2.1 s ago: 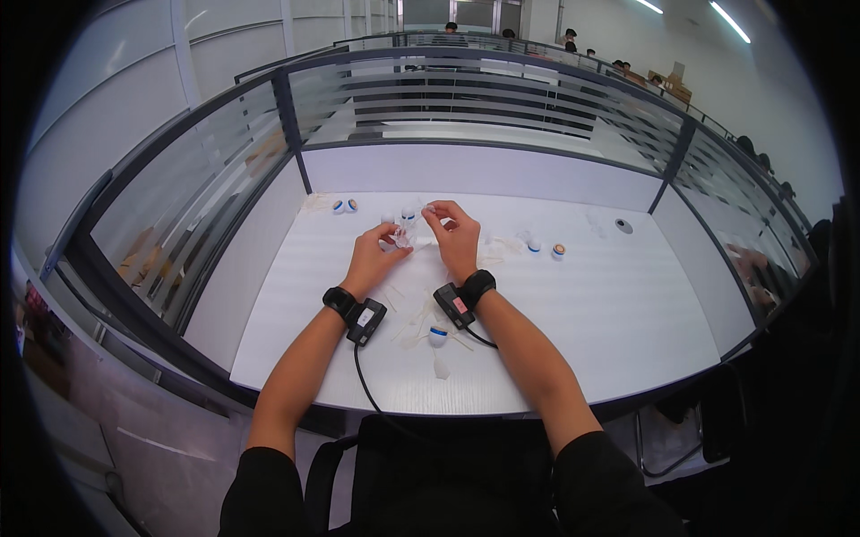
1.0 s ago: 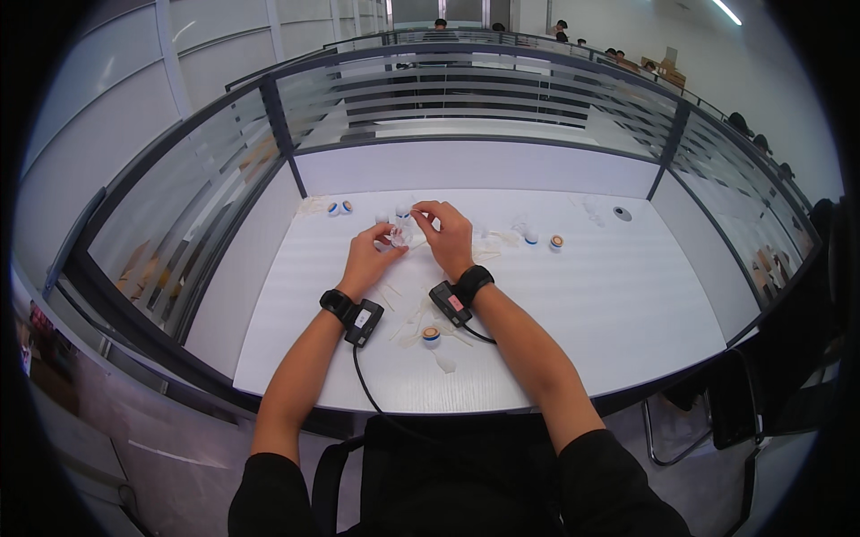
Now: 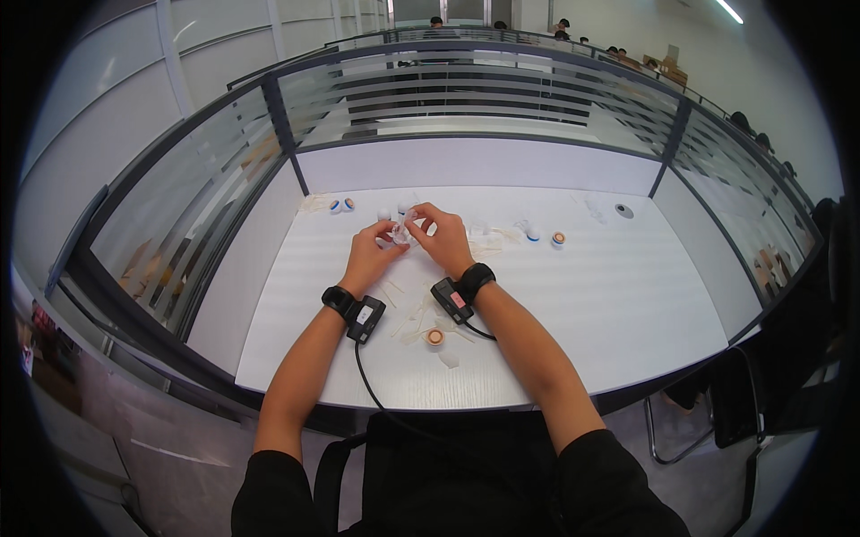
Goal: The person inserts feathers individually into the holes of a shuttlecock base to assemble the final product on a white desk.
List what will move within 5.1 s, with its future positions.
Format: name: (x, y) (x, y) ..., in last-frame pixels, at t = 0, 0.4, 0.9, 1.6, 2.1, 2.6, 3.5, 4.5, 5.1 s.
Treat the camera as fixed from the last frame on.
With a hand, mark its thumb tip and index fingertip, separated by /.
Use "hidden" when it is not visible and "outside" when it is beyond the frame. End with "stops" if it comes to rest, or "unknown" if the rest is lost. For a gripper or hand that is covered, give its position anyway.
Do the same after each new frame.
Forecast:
white shuttlecock base with plastic frame: (399, 232) (400, 233) (400, 234) (401, 233) (383, 235) (402, 249) (406, 249) (410, 250) (393, 243)
left hand: (407, 248)/(399, 228) (408, 248)/(400, 229) (407, 249)/(400, 229) (408, 251)/(400, 236) (407, 248)/(400, 236) (408, 257)/(400, 242) (403, 258)/(394, 247) (408, 259)/(399, 247) (404, 248)/(395, 238)
right hand: (409, 224)/(413, 215) (410, 225)/(413, 216) (409, 226)/(411, 220) (405, 223)/(410, 220) (417, 254)/(399, 241) (443, 421)/(431, 431) (447, 435)/(432, 450) (473, 451)/(435, 451) (430, 267)/(404, 241)

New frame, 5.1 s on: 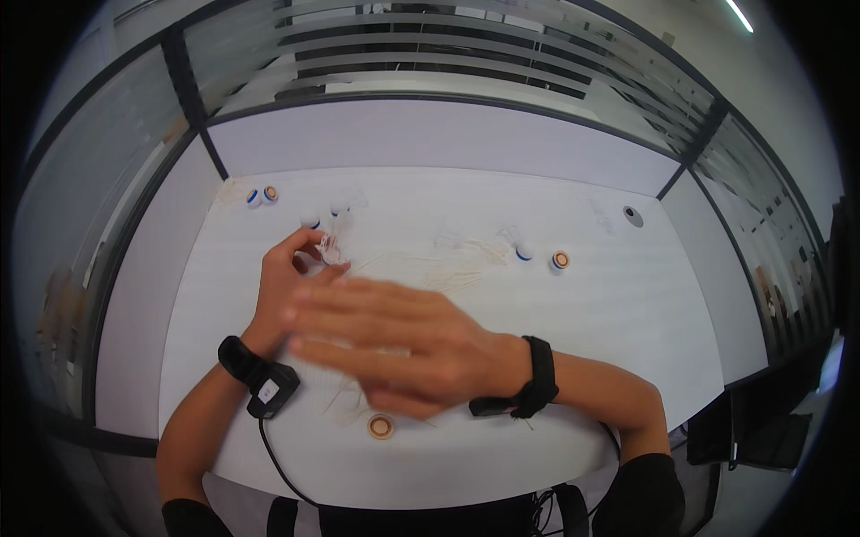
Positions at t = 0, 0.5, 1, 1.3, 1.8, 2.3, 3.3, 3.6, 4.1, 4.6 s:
white shuttlecock base with plastic frame: (328, 250) (334, 238) (343, 248) (352, 252) (353, 251) stops
left hand: (344, 259)/(333, 241) (349, 257)/(336, 242) (354, 269)/(345, 243) (354, 272)/(350, 244) (352, 271)/(347, 241) (352, 267)/(350, 239) stops
right hand: (371, 335)/(321, 305) (413, 260)/(401, 236) (403, 277)/(390, 250) (407, 278)/(394, 256) (408, 278)/(391, 255) (412, 276)/(394, 252) (415, 270)/(402, 263) (415, 272)/(401, 266) (409, 277)/(408, 270) (406, 290)/(422, 275)

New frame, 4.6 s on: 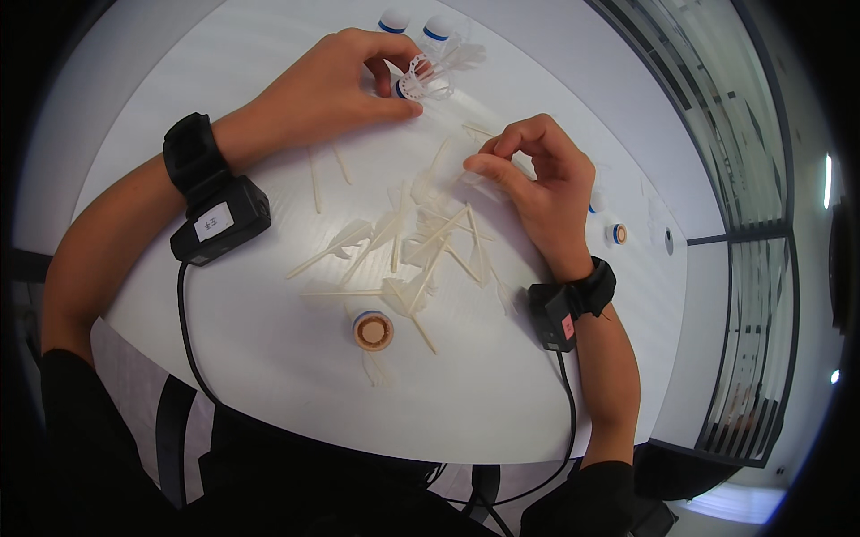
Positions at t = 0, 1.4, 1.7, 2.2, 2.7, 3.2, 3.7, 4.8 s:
white shuttlecock base with plastic frame: (418, 79) (418, 79) (419, 78) (417, 78) (416, 78) (416, 76) (411, 54) (410, 58)
left hand: (413, 109)/(414, 77) (416, 113)/(418, 81) (418, 113)/(420, 82) (417, 112)/(417, 79) (417, 111)/(416, 76) (415, 112)/(415, 75) (418, 85)/(408, 57) (419, 90)/(408, 59)
right hand: (467, 164)/(495, 157) (466, 181)/(489, 194) (468, 168)/(500, 185) (470, 172)/(512, 188) (471, 171)/(507, 184) (472, 162)/(505, 165) (488, 145)/(510, 139) (491, 141)/(498, 128)

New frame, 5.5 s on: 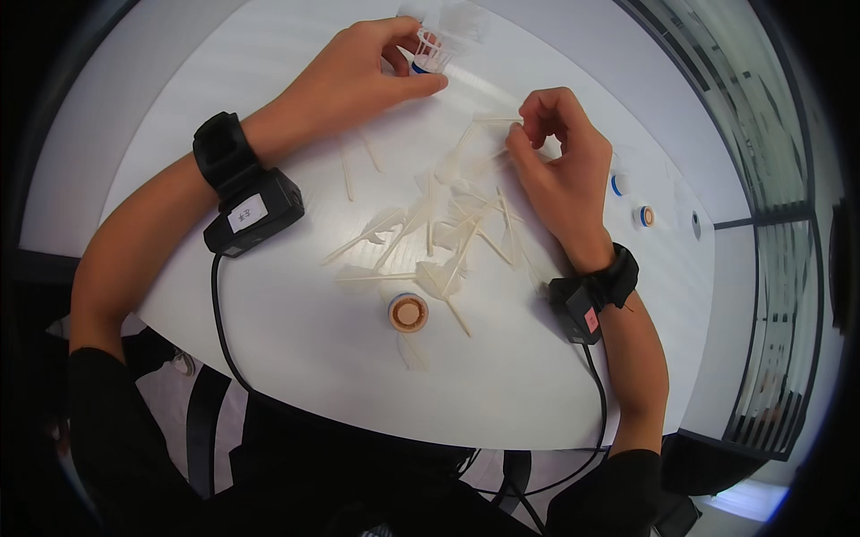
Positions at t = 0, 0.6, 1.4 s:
left hand: (435, 84)/(424, 55) (434, 84)/(422, 55) (427, 92)/(436, 66)
right hand: (520, 132)/(527, 114) (510, 128)/(516, 121) (490, 135)/(512, 131)

